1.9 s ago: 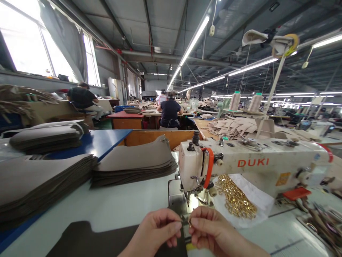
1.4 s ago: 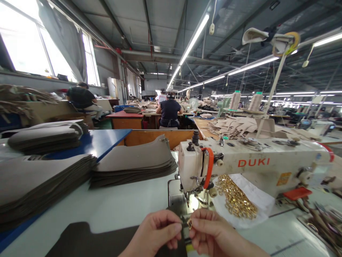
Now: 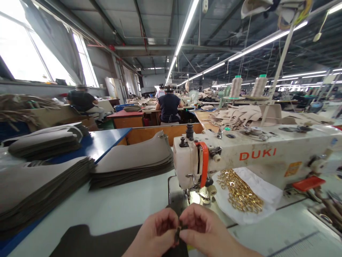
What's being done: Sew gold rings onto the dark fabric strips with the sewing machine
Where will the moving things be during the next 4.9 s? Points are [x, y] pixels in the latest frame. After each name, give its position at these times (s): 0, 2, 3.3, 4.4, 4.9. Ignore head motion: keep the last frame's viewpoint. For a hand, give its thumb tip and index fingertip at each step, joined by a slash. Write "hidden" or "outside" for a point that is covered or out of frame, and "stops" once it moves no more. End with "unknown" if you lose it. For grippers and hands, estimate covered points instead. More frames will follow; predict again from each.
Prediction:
small dark fabric strip: [177, 235] [187, 225] hidden [194, 217] [194, 217]
dark fabric panel: [118, 243] [153, 235] outside [130, 248] [131, 247]
left hand: [181, 236]/[175, 234] [169, 224]/[170, 224] [185, 223]/[190, 233] [186, 223]/[191, 233] [186, 222]/[192, 229]
right hand: [178, 242]/[182, 229] [195, 238]/[196, 238] [193, 222]/[189, 229] outside outside

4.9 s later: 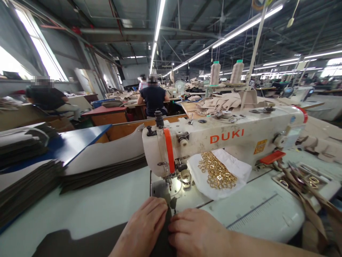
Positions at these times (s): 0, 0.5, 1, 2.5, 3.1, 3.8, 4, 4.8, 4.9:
small dark fabric strip: [173, 203] [169, 208] [168, 209] hidden hidden hidden hidden hidden hidden
dark fabric panel: [110, 243] [106, 244] [104, 248] [119, 219] [119, 221] [124, 211] [124, 210] [108, 231] [106, 235]
left hand: [163, 209]/[170, 214] [163, 210]/[170, 214] [158, 213]/[170, 213] [166, 187]/[171, 190] [162, 200]/[170, 192] [162, 198]/[169, 191] [162, 197]/[170, 191] [157, 208]/[165, 197] [157, 207]/[165, 196]
right hand: [170, 251]/[171, 247] [172, 232]/[171, 226] [173, 230]/[171, 227] [174, 209]/[174, 207] [174, 211]/[173, 209] [173, 207]/[174, 205] [173, 206]/[174, 205] [171, 222]/[168, 218] [171, 220]/[168, 217]

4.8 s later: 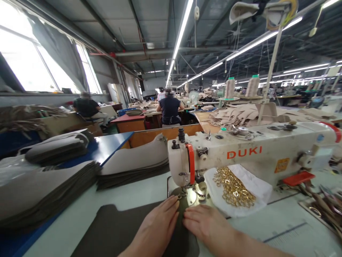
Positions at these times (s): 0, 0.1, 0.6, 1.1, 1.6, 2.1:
dark fabric panel: [134, 230] [131, 233] [128, 225] [130, 226] [129, 229] [129, 233]
left hand: [175, 216]/[181, 206] [174, 215]/[181, 205] [165, 214]/[173, 205] [177, 194]/[181, 196] [176, 196]/[180, 200] [173, 202]/[177, 207]
right hand: [186, 233]/[184, 228] [187, 231]/[183, 228] [179, 229]/[178, 224] [181, 227]/[179, 221] [182, 228]/[180, 226] [179, 239]/[177, 232]

